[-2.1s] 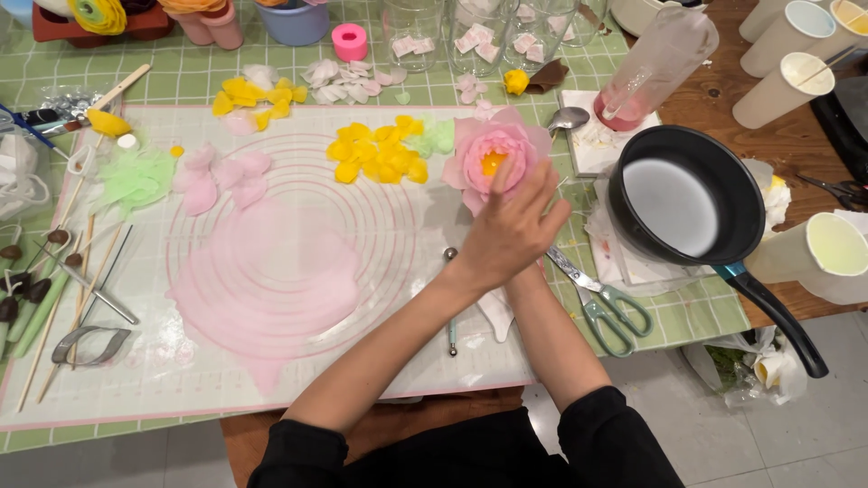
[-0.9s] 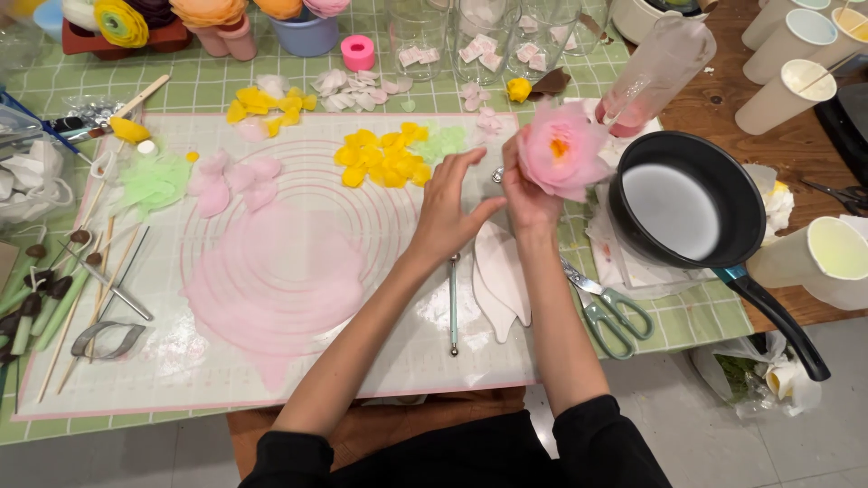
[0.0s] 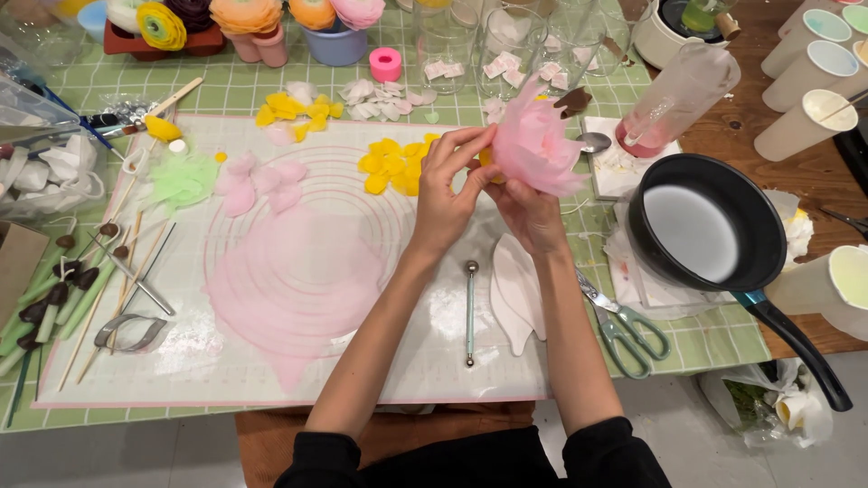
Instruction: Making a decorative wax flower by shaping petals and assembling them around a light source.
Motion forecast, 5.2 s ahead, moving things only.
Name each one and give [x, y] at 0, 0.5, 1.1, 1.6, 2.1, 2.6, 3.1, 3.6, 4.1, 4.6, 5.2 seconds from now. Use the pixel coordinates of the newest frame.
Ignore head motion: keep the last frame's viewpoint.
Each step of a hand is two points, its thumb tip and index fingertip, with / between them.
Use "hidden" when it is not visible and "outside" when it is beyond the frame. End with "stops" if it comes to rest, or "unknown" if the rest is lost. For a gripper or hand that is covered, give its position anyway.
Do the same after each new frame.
pink wax lotus flower with light: [534, 144] [506, 139] [489, 145] [485, 151] [478, 168] [444, 200] [460, 192] [506, 157] [519, 155] [490, 199] [474, 224]
left hand: [498, 172]/[494, 130] [483, 171]/[462, 124] [438, 165]/[470, 159] [431, 166]/[467, 160] [431, 179]/[462, 165] [421, 187]/[444, 176] [427, 184]/[449, 173] [471, 202]/[470, 182] [488, 199]/[472, 181] [463, 219]/[482, 198] [452, 218]/[469, 206]
right hand: [514, 184]/[503, 143] [496, 179]/[488, 147] [466, 185]/[470, 167] [463, 196]/[476, 166] [446, 216]/[464, 173] [426, 240]/[440, 194] [440, 222]/[456, 189] [521, 175]/[471, 162] [545, 170]/[480, 162] [483, 247]/[487, 196] [483, 271]/[473, 227]

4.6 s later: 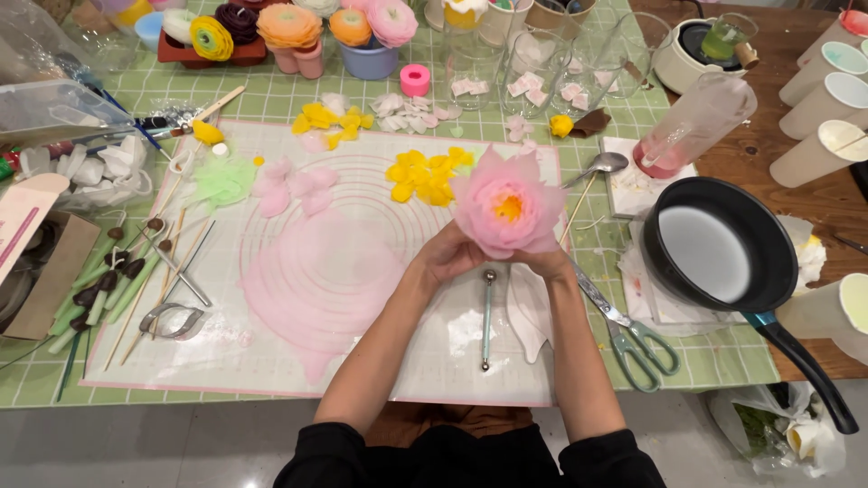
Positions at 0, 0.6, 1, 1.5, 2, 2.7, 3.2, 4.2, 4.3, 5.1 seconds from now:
pink wax lotus flower with light: [507, 205] [489, 229] [491, 216] [486, 221] [509, 194] [509, 202] [510, 203] [505, 212] [506, 220] [516, 214]
left hand: [480, 222]/[499, 203] [468, 223]/[485, 212] [471, 216]/[491, 206] [464, 210]/[482, 206] [499, 184]/[486, 138] [479, 200]/[505, 146] [484, 197]/[506, 151] [489, 186]/[493, 167] [498, 207]/[504, 197] [493, 211]/[514, 208]
right hand: [498, 252]/[504, 201] [497, 275]/[489, 232] [485, 261]/[486, 218] [485, 254]/[485, 208] [491, 225]/[504, 182] [492, 235]/[497, 189] [490, 235]/[495, 188] [507, 248]/[497, 192] [500, 255]/[489, 194] [505, 251]/[497, 195]

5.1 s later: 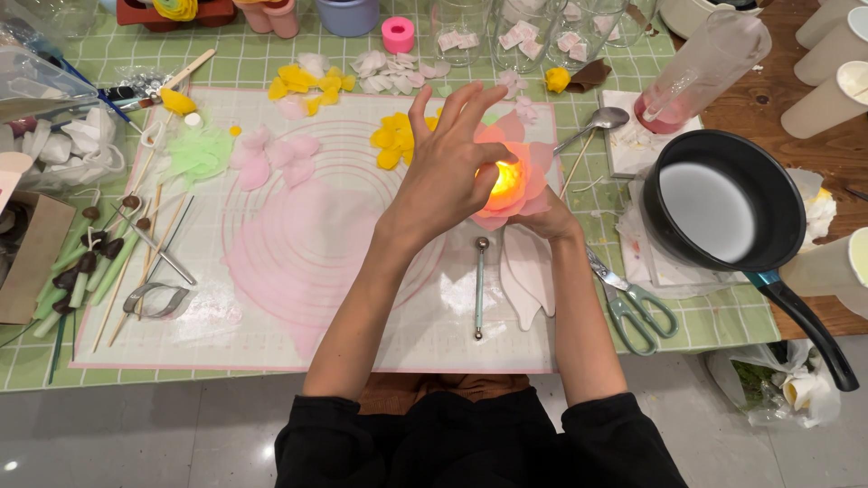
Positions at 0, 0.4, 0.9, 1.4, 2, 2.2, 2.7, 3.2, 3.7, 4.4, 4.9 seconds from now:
pink wax lotus flower with light: [510, 174] [511, 172] [515, 151] [550, 125] [545, 120] [546, 121] [540, 119] [533, 118] [532, 118] [392, 127] [216, 49]
left hand: [485, 169]/[507, 165] [487, 168]/[506, 164] [465, 156]/[479, 148] [494, 164]/[503, 146] [516, 170]/[500, 151] [521, 172]/[498, 149] [496, 162]/[500, 145] [491, 166]/[498, 148] [475, 150]/[454, 108] [401, 163]/[325, 93] [251, 68]/[150, 39]
right hand: [500, 213]/[491, 153] [502, 210]/[492, 149] [485, 180]/[504, 149] [546, 148]/[526, 116] [569, 141]/[513, 118] [568, 142]/[512, 118] [568, 137]/[510, 119] [560, 136]/[495, 125] [535, 144]/[504, 118] [426, 191]/[429, 128] [473, 157]/[471, 140]

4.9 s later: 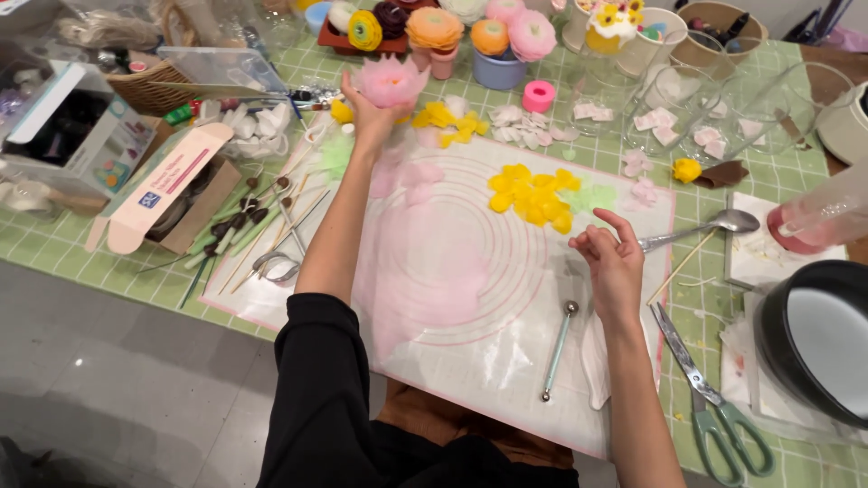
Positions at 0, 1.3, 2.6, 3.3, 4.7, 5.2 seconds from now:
pink wax lotus flower with light: [391, 85] [397, 109] hidden hidden hidden hidden
metal petal cutter: [277, 268] [277, 268] [451, 256] [465, 259] [475, 260] [474, 260]
ball-tipped modeling tool: [557, 350] [557, 350] [557, 350] [654, 273] [646, 279] [646, 279]
white silicone petal mold half: [599, 352] [599, 352] [604, 308] [621, 331] [594, 298] [590, 306]
white silicone petal mold half: [594, 377] [594, 377] [588, 343] [597, 349] [586, 342] [578, 347]
left hand: [413, 106]/[345, 69] [387, 141]/[367, 122] [462, 262]/[454, 230] [483, 271]/[468, 243] [477, 272]/[482, 241] [474, 275]/[471, 258]
right hand: [593, 231]/[594, 214] [630, 229]/[626, 233] [568, 325]/[611, 285] [651, 280]/[659, 262] [576, 311]/[611, 254] [566, 327]/[610, 276]

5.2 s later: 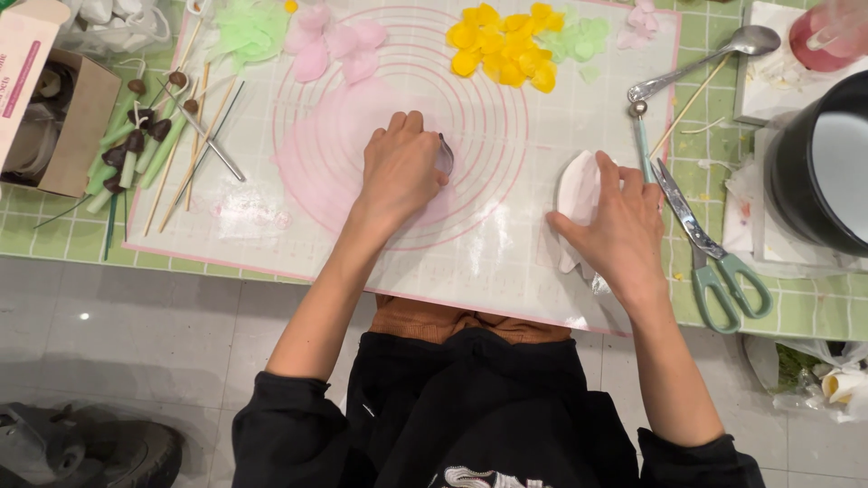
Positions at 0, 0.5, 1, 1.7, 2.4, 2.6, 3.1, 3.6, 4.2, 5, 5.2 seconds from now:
metal petal cutter: [435, 159] [433, 158] [437, 158] [434, 158] [435, 159] [434, 161] [435, 157] [509, 183] [526, 202] [518, 228] [525, 239]
white silicone petal mold half: [580, 197] [585, 192] [542, 161] [525, 157] [533, 149] [551, 154] stops
white silicone petal mold half: [567, 240] [572, 240] [535, 223] [510, 204] [511, 204] [523, 186] stops
pink wax petal: hidden hidden hidden hidden hidden hidden [435, 160] [511, 184] [525, 203] [527, 229] [545, 234]
left hand: [437, 180]/[430, 159] [437, 182]/[428, 158] [444, 186]/[437, 139] [429, 196]/[438, 137] [427, 188]/[438, 135] [429, 194]/[438, 134] [444, 197]/[427, 118] [515, 223]/[513, 136] [519, 225]/[538, 166] [509, 217]/[524, 199] [511, 224]/[546, 204]
right hand: [553, 223]/[603, 152] [553, 220]/[608, 146] [518, 195]/[559, 117] [502, 179]/[538, 118] [500, 178]/[524, 122] [475, 197]/[473, 139] [472, 147]/[443, 128] [546, 164]/[511, 149] [557, 188]/[529, 163] [547, 219]/[521, 204] [564, 230]/[537, 226]

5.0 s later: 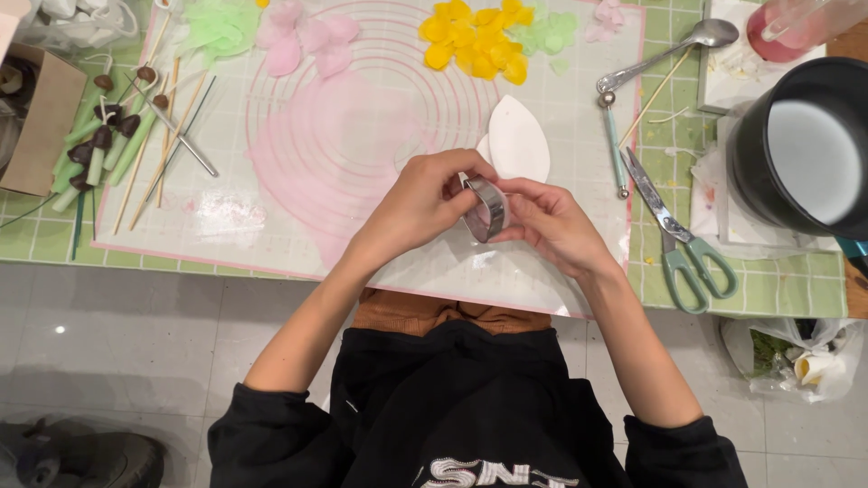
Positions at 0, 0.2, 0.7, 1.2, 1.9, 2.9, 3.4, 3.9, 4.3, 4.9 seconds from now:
metal petal cutter: [484, 209] [491, 218] [552, 249] [561, 252] stops
white silicone petal mold half: [518, 142] [518, 142] [518, 142] [518, 142] [518, 142] [518, 142] [535, 135] [492, 106] [485, 115] [501, 114]
pink wax petal: [494, 210] [512, 216] [633, 194] [619, 176] [783, 180] [750, 201] [642, 176] [528, 196] [500, 198] [501, 198]
left hand: [475, 198]/[489, 180] [478, 206]/[510, 184] [556, 241]/[573, 214] [598, 212]/[613, 193] [683, 192]/[675, 192] [701, 144]/[721, 136] [536, 222]/[559, 179] [472, 87]/[480, 100] [460, 95]/[466, 107] [475, 109]/[477, 116]
right hand: [513, 200]/[488, 188] [530, 211]/[505, 209] [660, 195]/[639, 187] [642, 186]/[622, 178] [810, 194]/[786, 178] [777, 214]/[756, 200] [669, 185]/[660, 169] [559, 191]/[548, 184] [519, 201]/[512, 196] [514, 206]/[518, 180]

